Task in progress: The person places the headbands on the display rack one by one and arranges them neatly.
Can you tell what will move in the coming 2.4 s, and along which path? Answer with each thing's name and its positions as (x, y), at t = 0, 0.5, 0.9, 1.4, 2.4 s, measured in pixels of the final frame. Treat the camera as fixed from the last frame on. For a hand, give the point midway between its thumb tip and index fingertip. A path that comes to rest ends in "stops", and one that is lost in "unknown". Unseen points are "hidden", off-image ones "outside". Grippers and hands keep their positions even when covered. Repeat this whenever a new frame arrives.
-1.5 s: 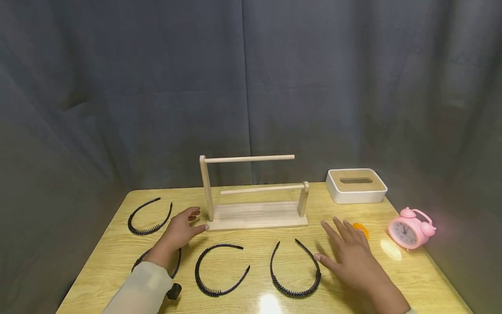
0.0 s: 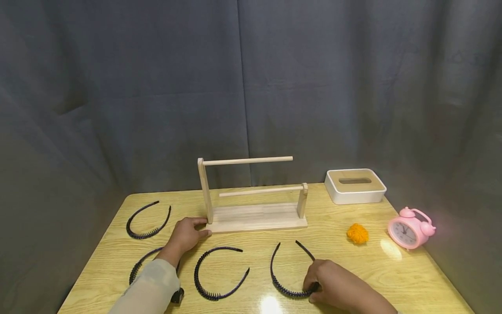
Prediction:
black toothed headband: (295, 272) (295, 269) (294, 257) (321, 215) (308, 169)
right hand: (304, 290) (301, 285) (305, 264) (329, 218) (308, 166)

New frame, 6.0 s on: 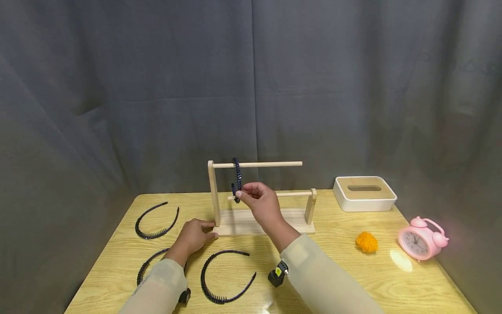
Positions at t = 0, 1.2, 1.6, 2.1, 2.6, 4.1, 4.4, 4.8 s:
black toothed headband: (227, 277) (227, 277) (227, 276) (240, 276) (266, 277) (291, 280) (293, 274) (327, 239)
right hand: (241, 189) (218, 268) (212, 293) (229, 292) (269, 296) (291, 301) (294, 290) (324, 241)

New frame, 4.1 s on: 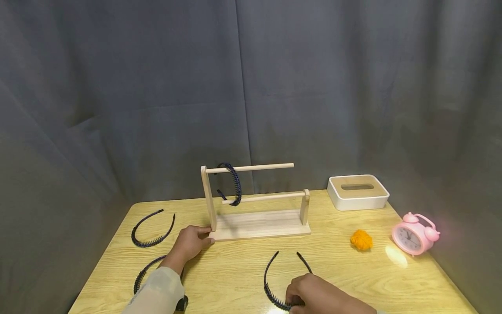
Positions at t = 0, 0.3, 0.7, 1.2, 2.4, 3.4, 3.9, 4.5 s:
black toothed headband: (288, 282) (290, 274) (321, 238) (333, 194) (305, 182) (260, 183) (255, 180) (252, 180)
right hand: (288, 302) (290, 290) (318, 241) (331, 192) (304, 175) (260, 181) (254, 181) (252, 182)

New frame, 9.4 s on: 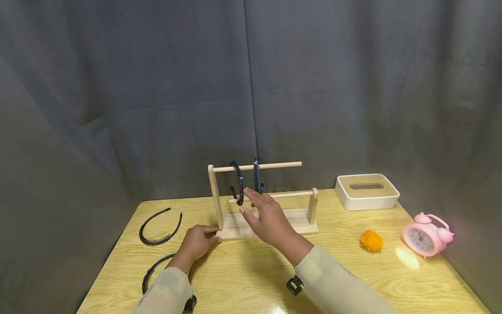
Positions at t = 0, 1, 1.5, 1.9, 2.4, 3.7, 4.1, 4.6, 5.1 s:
black toothed headband: (162, 275) (162, 275) (162, 275) (162, 275) (162, 275) (168, 279) (169, 277) (198, 271) (248, 271)
left hand: (223, 229) (223, 229) (223, 228) (223, 229) (223, 228) (167, 292) (170, 292) (204, 287) (256, 288)
right hand: (244, 196) (245, 216) (308, 234) (313, 223) stops

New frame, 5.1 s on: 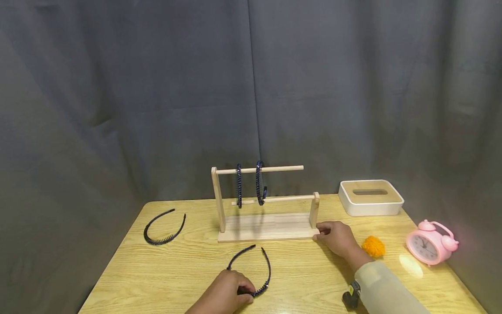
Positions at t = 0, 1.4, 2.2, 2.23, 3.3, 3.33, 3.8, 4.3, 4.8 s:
black toothed headband: (249, 273) (293, 270) stops
black toothed headband: (164, 228) (164, 228) (164, 225) (164, 226) (166, 230) (166, 231) (166, 244) (188, 263) (218, 276)
left hand: (256, 290) (249, 252) (164, 235) (164, 234) (169, 239) (169, 240) (175, 254) (195, 277) (224, 292)

